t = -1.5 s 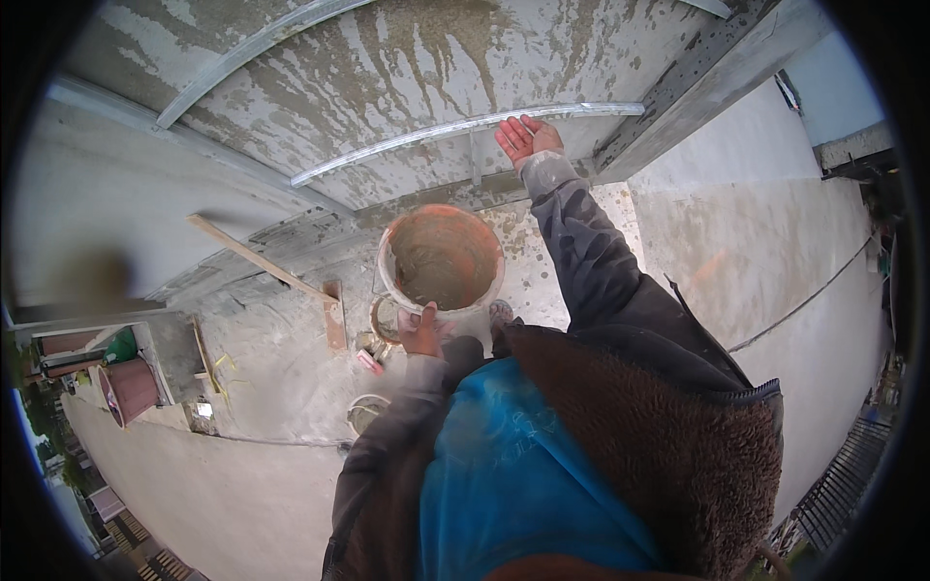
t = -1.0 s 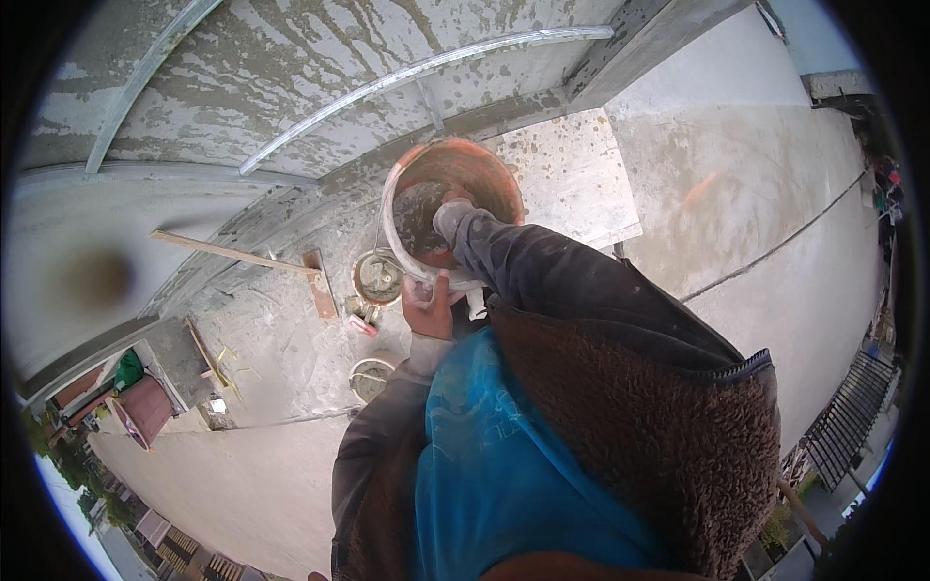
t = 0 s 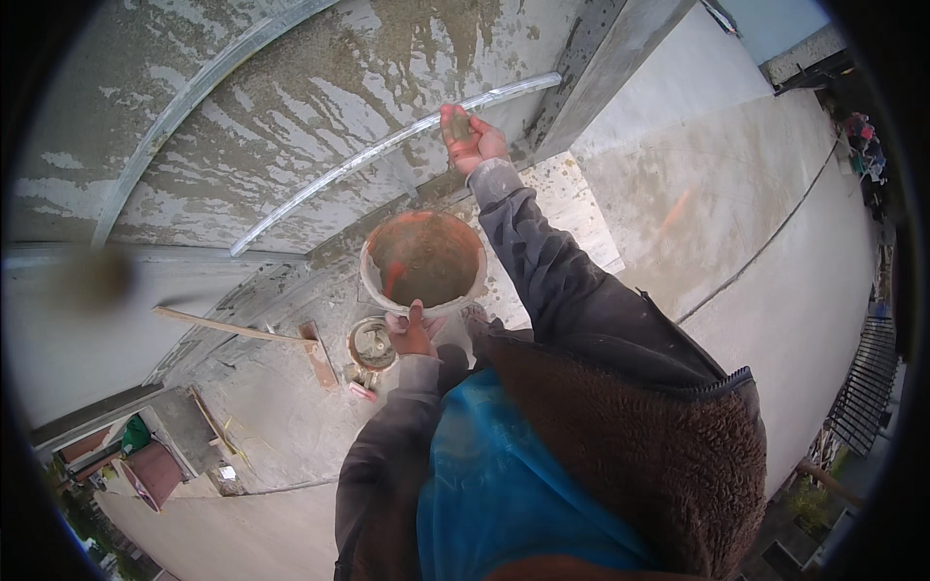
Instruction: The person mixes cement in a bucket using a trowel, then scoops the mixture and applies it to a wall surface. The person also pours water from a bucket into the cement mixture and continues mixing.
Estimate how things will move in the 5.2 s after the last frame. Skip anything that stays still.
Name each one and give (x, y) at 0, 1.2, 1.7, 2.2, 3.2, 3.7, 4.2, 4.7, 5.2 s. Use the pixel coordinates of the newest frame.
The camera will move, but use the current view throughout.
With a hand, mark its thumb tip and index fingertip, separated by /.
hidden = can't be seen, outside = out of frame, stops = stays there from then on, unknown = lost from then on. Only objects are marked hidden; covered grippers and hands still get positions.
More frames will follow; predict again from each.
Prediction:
orange plastic water bucket: (423, 264) (411, 284) (399, 310) (378, 307) (392, 310) (394, 298) (431, 259) (442, 249) (427, 281)
left hand: (422, 299)/(413, 301) (433, 325)/(422, 324) (417, 346)/(409, 348) (390, 336)/(386, 339) (408, 340)/(400, 342) (408, 327)/(402, 333) (441, 301)/(427, 297) (443, 280)/(434, 285) (431, 311)/(428, 315)
right hand: (470, 138)/(458, 129) (437, 259)/(431, 264) (414, 297)/(407, 303) (405, 252)/(403, 254) (416, 295)/(414, 302) (405, 272)/(397, 271) (460, 259)/(451, 265) (485, 190)/(476, 186) (487, 257)/(491, 246)

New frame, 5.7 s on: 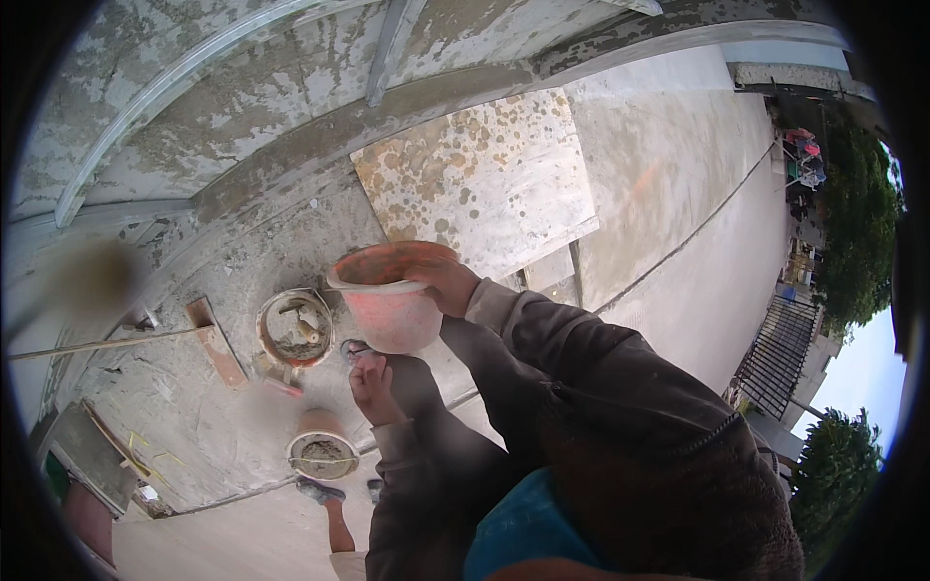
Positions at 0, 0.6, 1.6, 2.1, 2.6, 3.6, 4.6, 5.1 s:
orange plastic water bucket: (392, 292) (469, 148) (498, 196) stops
steel trowel with wooden handle: (302, 322) (302, 322) (300, 321) (284, 319) (301, 331) (301, 334) (278, 320) (276, 345)
left hand: (365, 365)/(364, 359) (393, 362)/(392, 360) (370, 385)/(373, 383) (310, 366)/(309, 364) (287, 357)/(295, 352) (306, 368)/(311, 357) (316, 356)/(318, 344) (308, 363)/(311, 349)
right hand: (429, 290)/(408, 274) (495, 190)/(489, 173) (319, 340)/(315, 311) (292, 319)/(290, 307) (315, 322)/(301, 317) (312, 333)/(303, 322) (290, 322)/(290, 318) (286, 338)/(282, 335)

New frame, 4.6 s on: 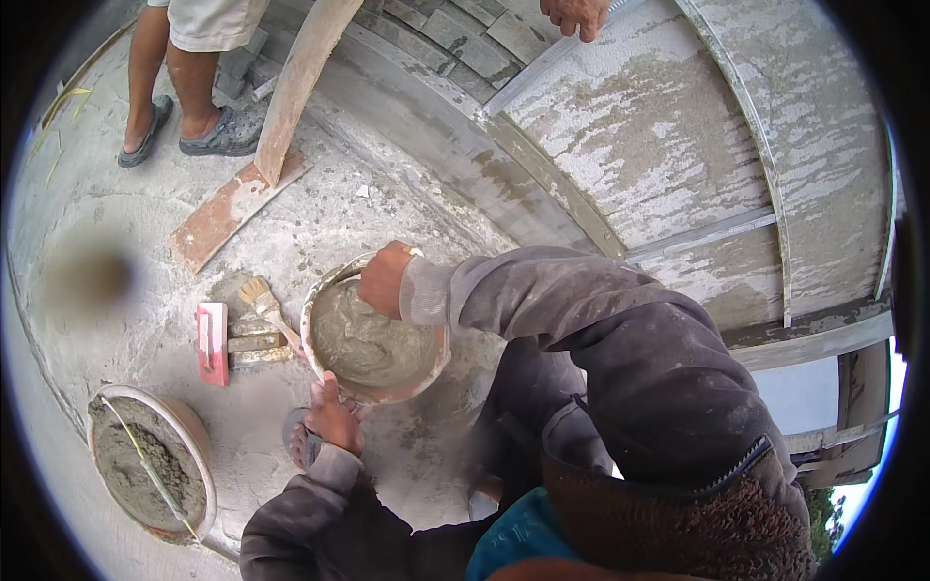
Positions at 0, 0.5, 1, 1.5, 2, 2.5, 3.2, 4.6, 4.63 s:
orange bucket of wet cement: (375, 330) (367, 334) (370, 337) (367, 338) (366, 335) (370, 333) (386, 342) stops
steel trowel with wooden handle: (381, 276) (362, 288) (413, 315) (416, 345) (377, 329) (356, 326) (431, 321) (416, 345) (418, 331)
left hand: (323, 374)/(328, 371) (312, 365)/(319, 363) (316, 363)/(327, 358) (316, 366)/(327, 365) (307, 370)/(317, 366) (301, 316)/(306, 323) (326, 362)/(333, 358) (326, 364)/(324, 356) (326, 362)/(324, 354)
right hand: (392, 297)/(397, 294) (411, 288)/(410, 281) (424, 316)/(431, 305) (425, 326)/(455, 335) (434, 324)/(432, 313) (393, 335)/(398, 323) (439, 322)/(445, 314) (436, 356)/(436, 337) (439, 346)/(441, 328)

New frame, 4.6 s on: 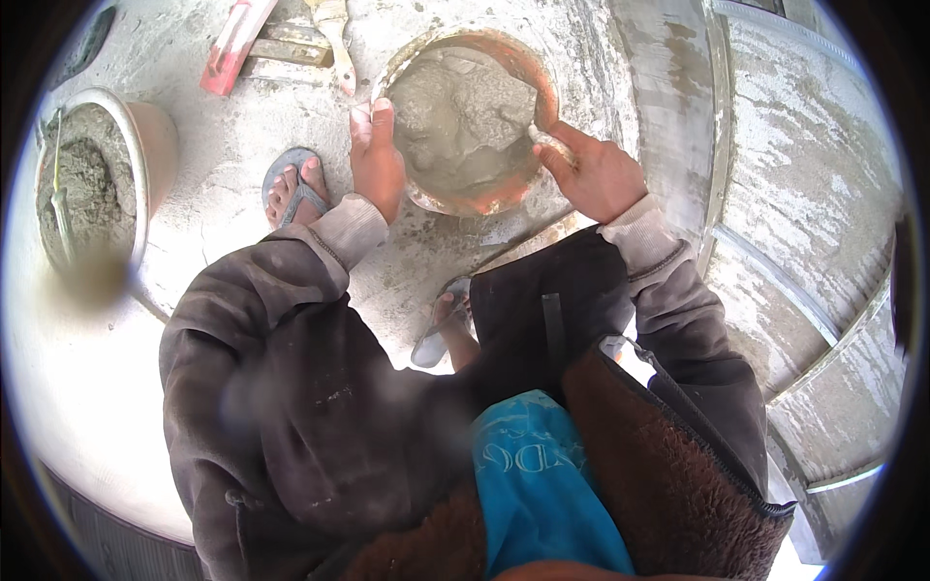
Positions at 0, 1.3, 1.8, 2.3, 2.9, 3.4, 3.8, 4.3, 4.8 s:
orange bucket of wet cement: (464, 122) (464, 123) (462, 125) (454, 122) (443, 120) stops
steel trowel with wooden handle: (526, 128) (589, 89) (540, 90) (509, 106) (495, 159) (474, 161) (476, 149) (464, 162) (526, 111)
left hand: (381, 103)/(380, 95) (371, 115)/(383, 120) (378, 87)/(382, 93) (411, 58)/(385, 55) (378, 88)/(372, 83) (382, 93)/(367, 81) (375, 92)/(371, 83) stops
right hand: (529, 162)/(540, 145) (604, 117)/(618, 100) (594, 124)/(587, 110) (565, 140)/(555, 128) (491, 161)/(508, 176) (488, 174)/(501, 159) (490, 163)/(502, 151) (486, 173)/(500, 159) (552, 148)/(563, 124)

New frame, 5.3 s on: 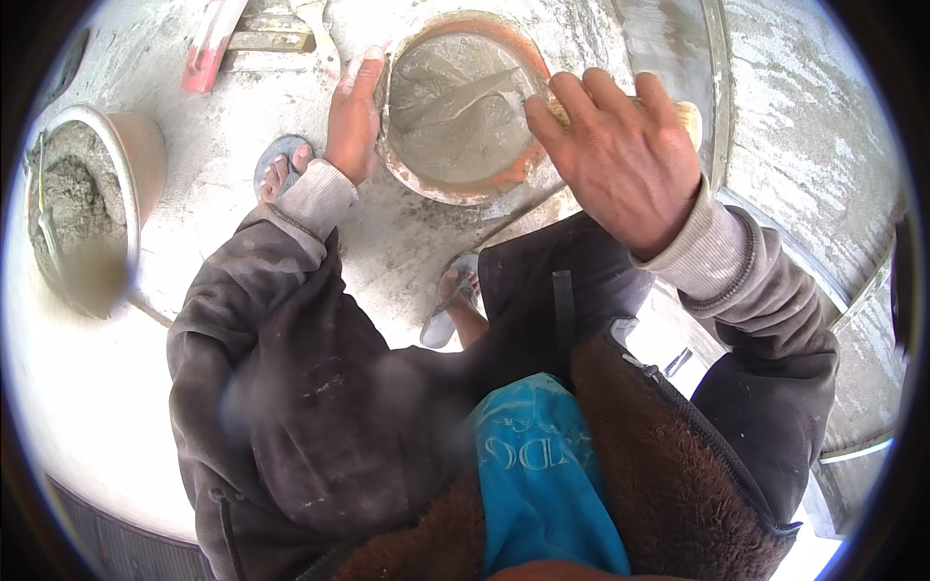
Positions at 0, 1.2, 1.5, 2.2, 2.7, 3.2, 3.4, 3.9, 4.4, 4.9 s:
orange bucket of wet cement: (464, 109) (464, 110) (465, 109) (468, 106) (460, 110) (432, 102) (403, 93) (450, 102) (476, 112) (526, 125)
steel trowel with wooden handle: (511, 87) (504, 140) (495, 132) (532, 114) (493, 131) (511, 120) (513, 91) (523, 128) (566, 140) (618, 157)
left hand: (373, 54)/(382, 54) (405, 61)/(386, 64) (392, 69)/(388, 69) (400, 68)/(385, 74) (400, 70)/(385, 77) (359, 85)/(343, 81) (344, 105)/(332, 104) (407, 131)/(381, 125) (423, 150)/(413, 140) (469, 159)/(462, 114)
right hand: (557, 113)/(551, 93) (522, 148)/(528, 137) (520, 154)/(524, 144) (531, 150)/(536, 143) (515, 148)/(521, 134) (506, 150)/(503, 147) (521, 140)/(518, 139) (532, 164)/(531, 157) (597, 162)/(593, 151) (632, 202)/(644, 183)

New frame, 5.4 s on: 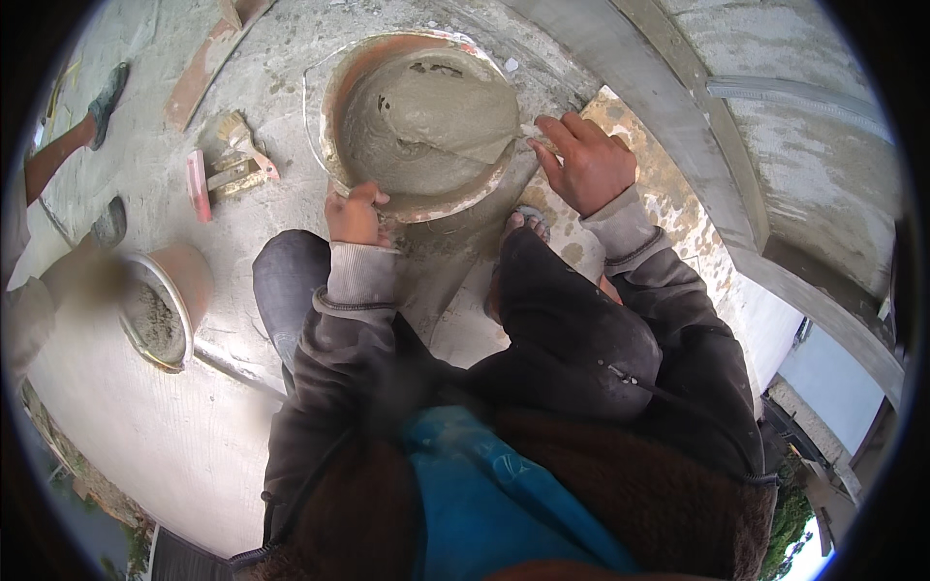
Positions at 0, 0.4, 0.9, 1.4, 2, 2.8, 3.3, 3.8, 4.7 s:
orange bucket of wet cement: (420, 126) (389, 157) (416, 146) (428, 137) (399, 151) (424, 150) (474, 133) (488, 130) (563, 116)
steel trowel with wooden handle: (491, 123) (536, 1) (511, 133) (524, 106) hidden (598, 66) (596, 112) (645, 108) (585, 145)
left hand: (373, 198)/(356, 178) (357, 226)/(337, 200) (374, 209)/(359, 177) (381, 201)/(369, 177) (366, 211)/(354, 186) (384, 210)/(368, 186) (423, 188)/(413, 166) (440, 185)/(421, 149) (506, 166)/(500, 133)
right hand: (538, 157)/(542, 138) (605, 7)/(595, 7) (574, 136)/(577, 109) (595, 129)/(601, 106) unknown

